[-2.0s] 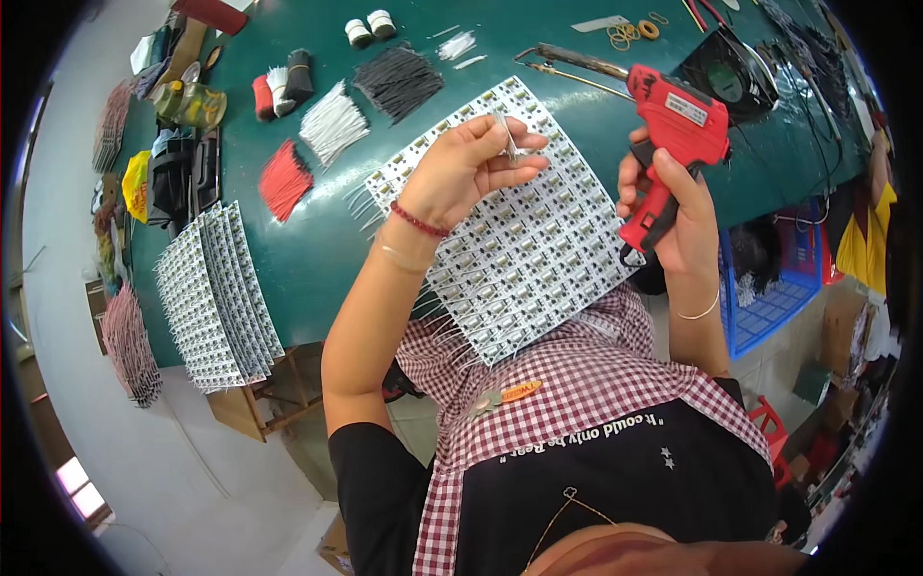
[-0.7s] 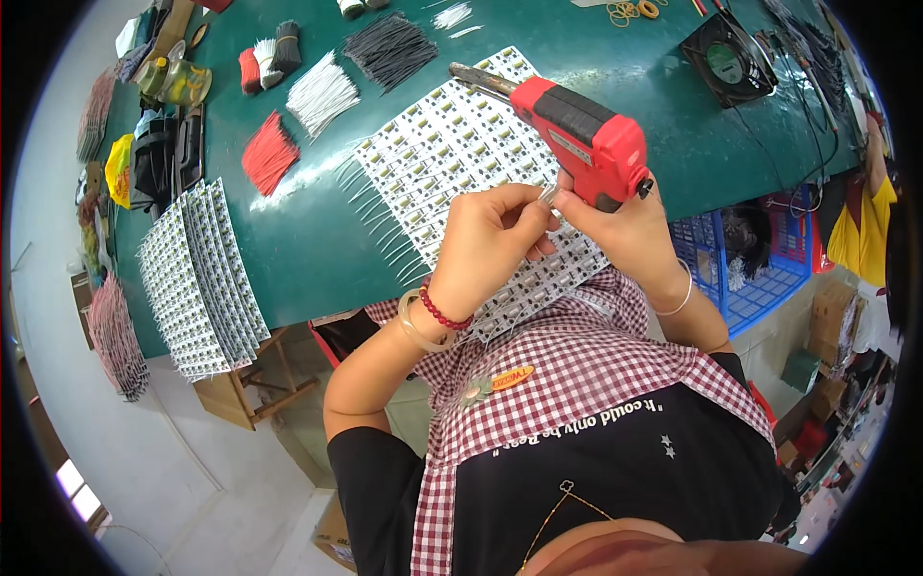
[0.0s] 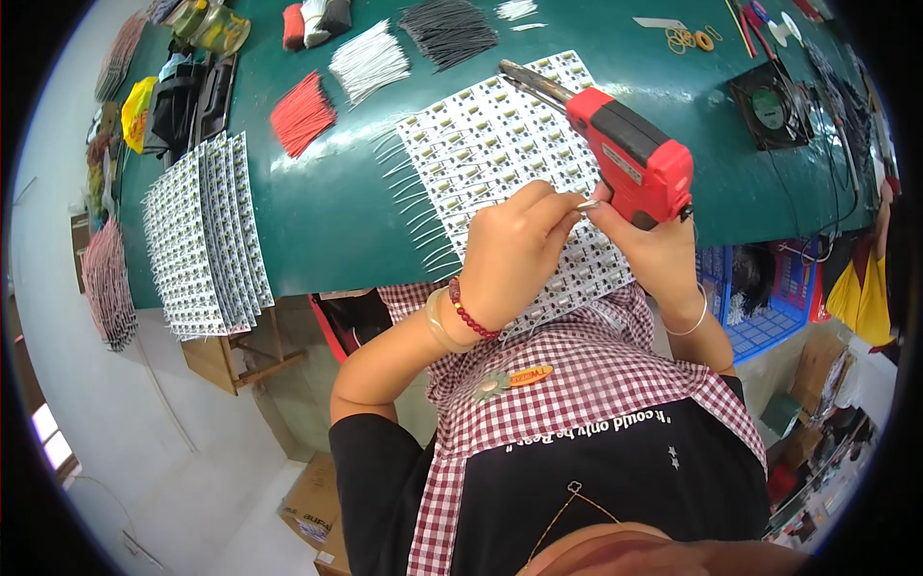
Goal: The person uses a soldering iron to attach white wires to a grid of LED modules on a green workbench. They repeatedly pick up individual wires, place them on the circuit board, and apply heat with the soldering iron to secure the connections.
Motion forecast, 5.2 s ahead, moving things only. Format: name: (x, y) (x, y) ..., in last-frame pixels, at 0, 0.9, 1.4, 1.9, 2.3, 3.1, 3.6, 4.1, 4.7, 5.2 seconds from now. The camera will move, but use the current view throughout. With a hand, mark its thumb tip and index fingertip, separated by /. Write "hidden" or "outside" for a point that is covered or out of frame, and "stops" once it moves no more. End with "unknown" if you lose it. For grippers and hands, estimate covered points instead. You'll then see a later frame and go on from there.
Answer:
red soldering gun: (623, 153) (602, 138) (597, 150) (608, 141) (610, 145) (625, 129) (623, 124) (626, 117) (628, 114) (625, 110)
left hand: (568, 214)/(572, 203) (438, 137)/(456, 119) (439, 135)/(456, 117) (440, 135)/(456, 118) (444, 134)/(456, 120) (447, 133)/(457, 119) (449, 134)/(458, 119) (450, 134)/(459, 119) (444, 133)/(454, 118) (435, 135)/(450, 113)
right hand: (593, 206)/(604, 185) (582, 181)/(590, 175) (577, 193)/(586, 180) (585, 188)/(595, 179) (590, 188)/(595, 182) (602, 177)/(608, 166) (609, 169)/(615, 165) (612, 162)/(620, 168) (615, 159)/(620, 164) (610, 155)/(615, 158)

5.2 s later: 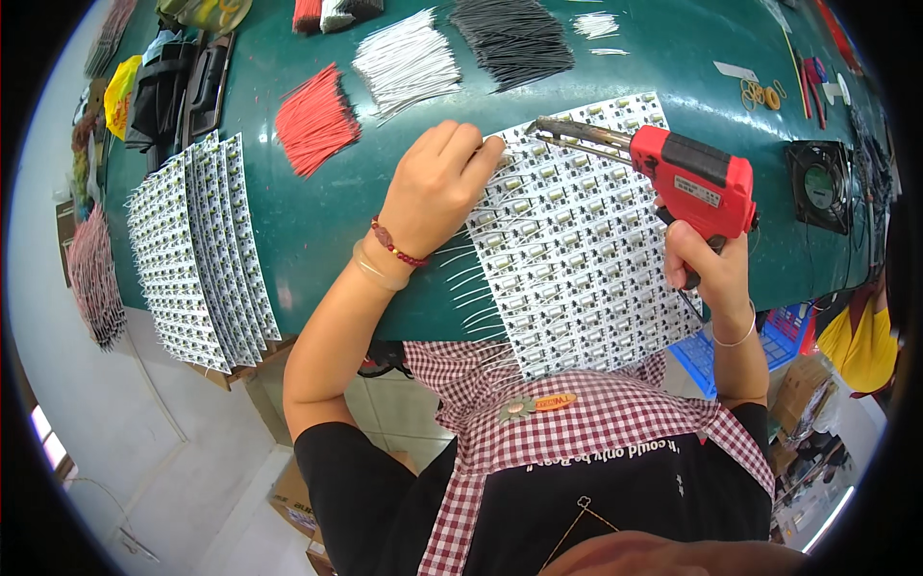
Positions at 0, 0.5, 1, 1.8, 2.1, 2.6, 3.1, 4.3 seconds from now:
red soldering gun: (688, 179) (670, 187) (675, 192) (680, 192) (694, 179) (678, 186) (681, 191) (723, 185)
left hand: (474, 163)/(496, 142) (485, 169)/(495, 148) (488, 168)/(505, 146) (491, 166)/(504, 148) (479, 139)/(500, 125) (483, 153)/(501, 133) (481, 149)/(508, 132) (506, 145)/(529, 132)
right hand: (666, 225)/(667, 224) (645, 234)/(653, 211) (648, 240)/(653, 214) (655, 239)/(659, 213) (664, 228)/(669, 221) (652, 233)/(654, 211) (652, 239)/(656, 214) (700, 227)/(686, 205)

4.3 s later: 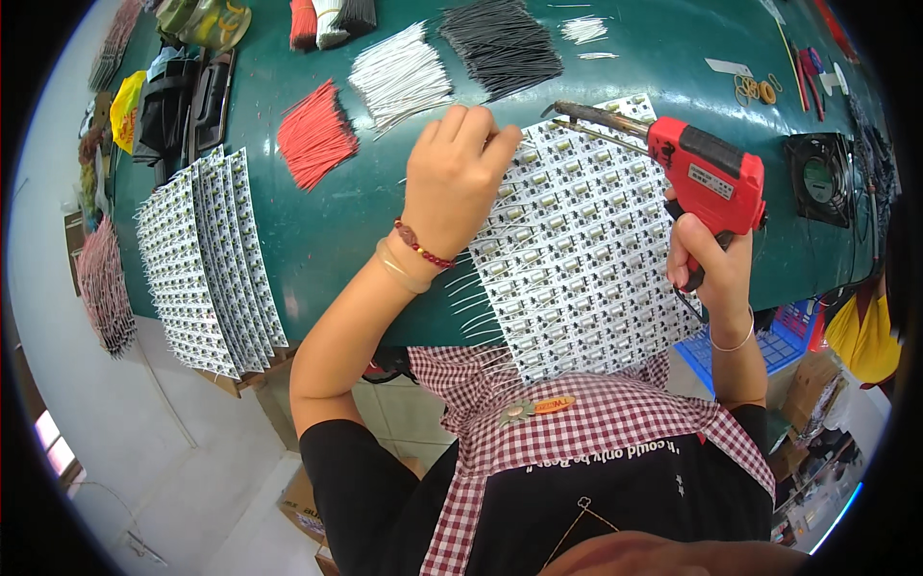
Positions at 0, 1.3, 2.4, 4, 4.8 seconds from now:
red soldering gun: (702, 173) (682, 197) (694, 194) (685, 195) (677, 194)
left hand: (490, 148)/(510, 134) (511, 164)/(530, 147) (510, 164)/(529, 150) (505, 148)/(524, 136) (505, 150)/(519, 134)
right hand: (681, 215)/(668, 195) (658, 234)/(661, 229) (668, 237)/(669, 233) (655, 238)/(658, 218) (653, 234)/(656, 225)

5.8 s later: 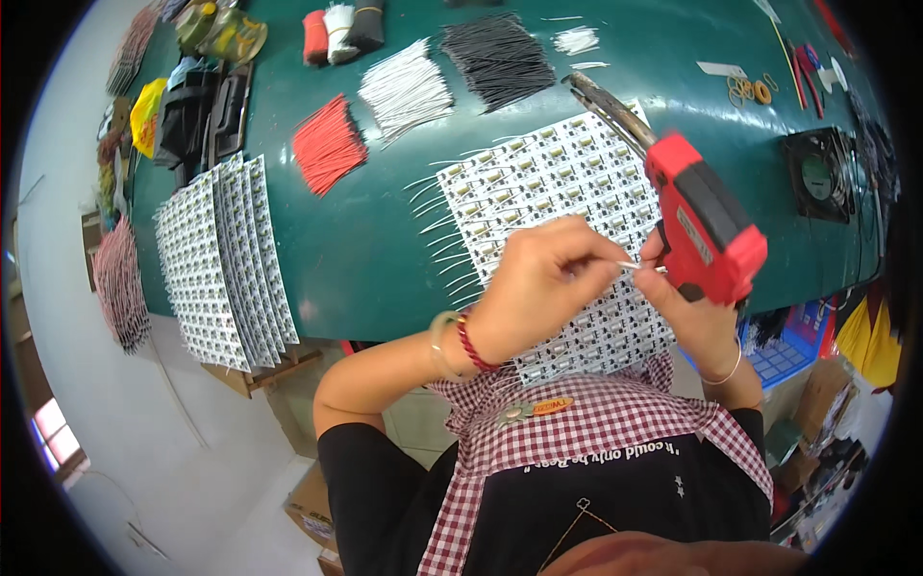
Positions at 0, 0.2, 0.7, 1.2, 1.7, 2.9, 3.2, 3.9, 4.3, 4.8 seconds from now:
red soldering gun: (692, 213) (688, 232) (665, 246) (657, 255) (681, 253) (659, 196) (665, 201) (665, 210) (684, 208) (682, 215)
small bunch of white wires: (626, 265) (631, 276) (615, 287) (612, 295) (621, 300) hidden hidden hidden hidden hidden
left hand: (600, 263)/(608, 253) (621, 286)/(620, 280) (612, 295)/(611, 287) (609, 303)/(610, 299) (610, 304)/(615, 294) (491, 166)/(509, 153) (493, 166)/(510, 155) (498, 162)/(518, 153) (499, 164)/(517, 155) (507, 183)/(525, 166)
right hand: (639, 271)/(650, 250) (636, 280)/(645, 254) (628, 293)/(639, 262) (626, 301)/(637, 273) (638, 308)/(643, 275) (638, 235)/(640, 232) (641, 241)/(644, 235) (644, 247)/(646, 259) (660, 247)/(659, 260) (656, 254)/(660, 261)

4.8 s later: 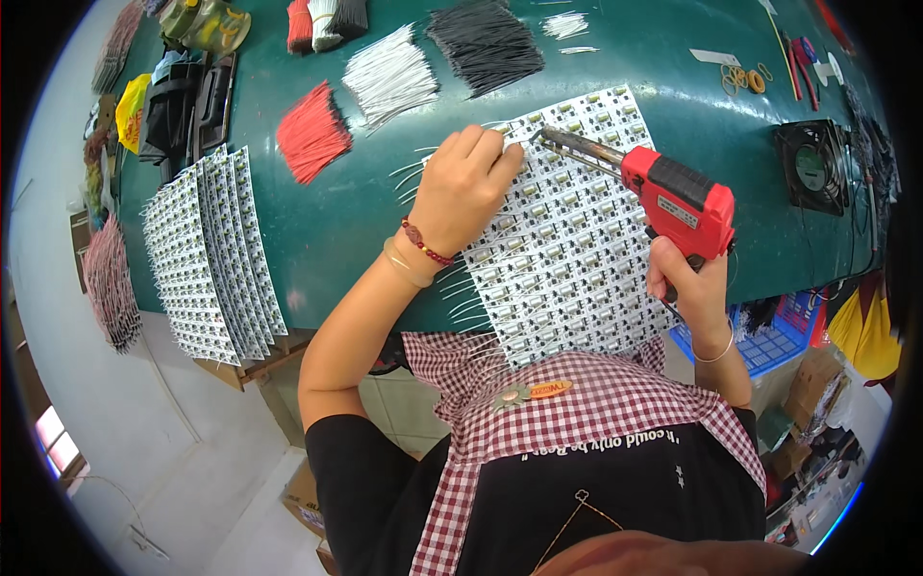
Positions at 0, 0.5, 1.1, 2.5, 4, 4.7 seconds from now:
red soldering gun: (675, 200) (668, 208) (689, 211) (676, 223) (666, 230) (682, 230)
left hand: (500, 168)/(517, 151) (507, 172)/(518, 155) (512, 169)/(525, 153) (505, 173)/(524, 160) (510, 186)/(529, 168) (508, 184)/(524, 171)
right hand: (649, 238)/(652, 244) (643, 248)/(647, 240) (659, 249)/(664, 248) (653, 258)/(653, 267) (639, 272)/(645, 252) (653, 270)/(656, 250)

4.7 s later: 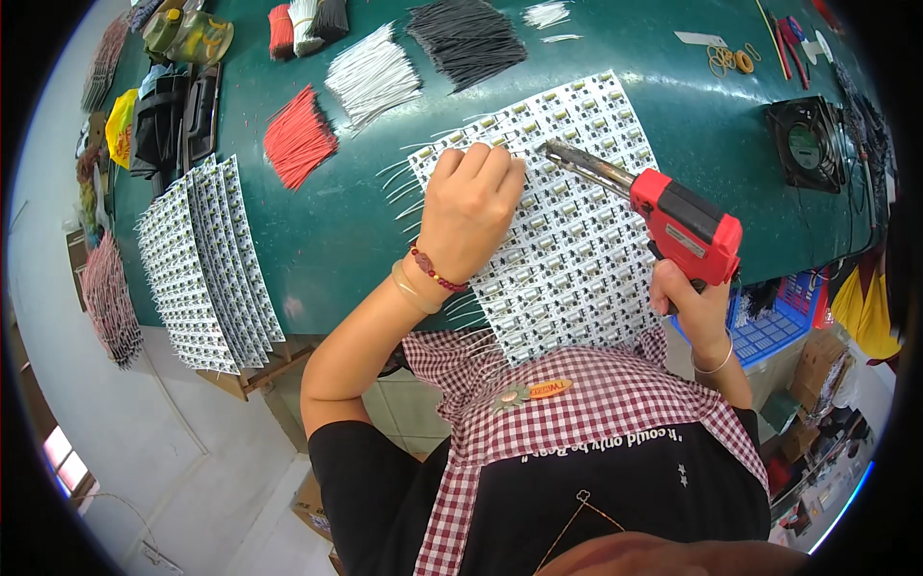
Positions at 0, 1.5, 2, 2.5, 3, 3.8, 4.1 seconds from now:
red soldering gun: (681, 223) (692, 251) (675, 247) (681, 251) (672, 251) (696, 251) (699, 259)
left hand: (500, 183)/(516, 169) (505, 185)/(513, 170) (514, 203)/(529, 187) stops
right hand: (652, 265)/(655, 244) (661, 290)/(660, 287) (647, 289)/(651, 270) (647, 293)/(653, 276) (643, 287)/(649, 277) (664, 290)/(666, 288) (664, 297)/(665, 295)

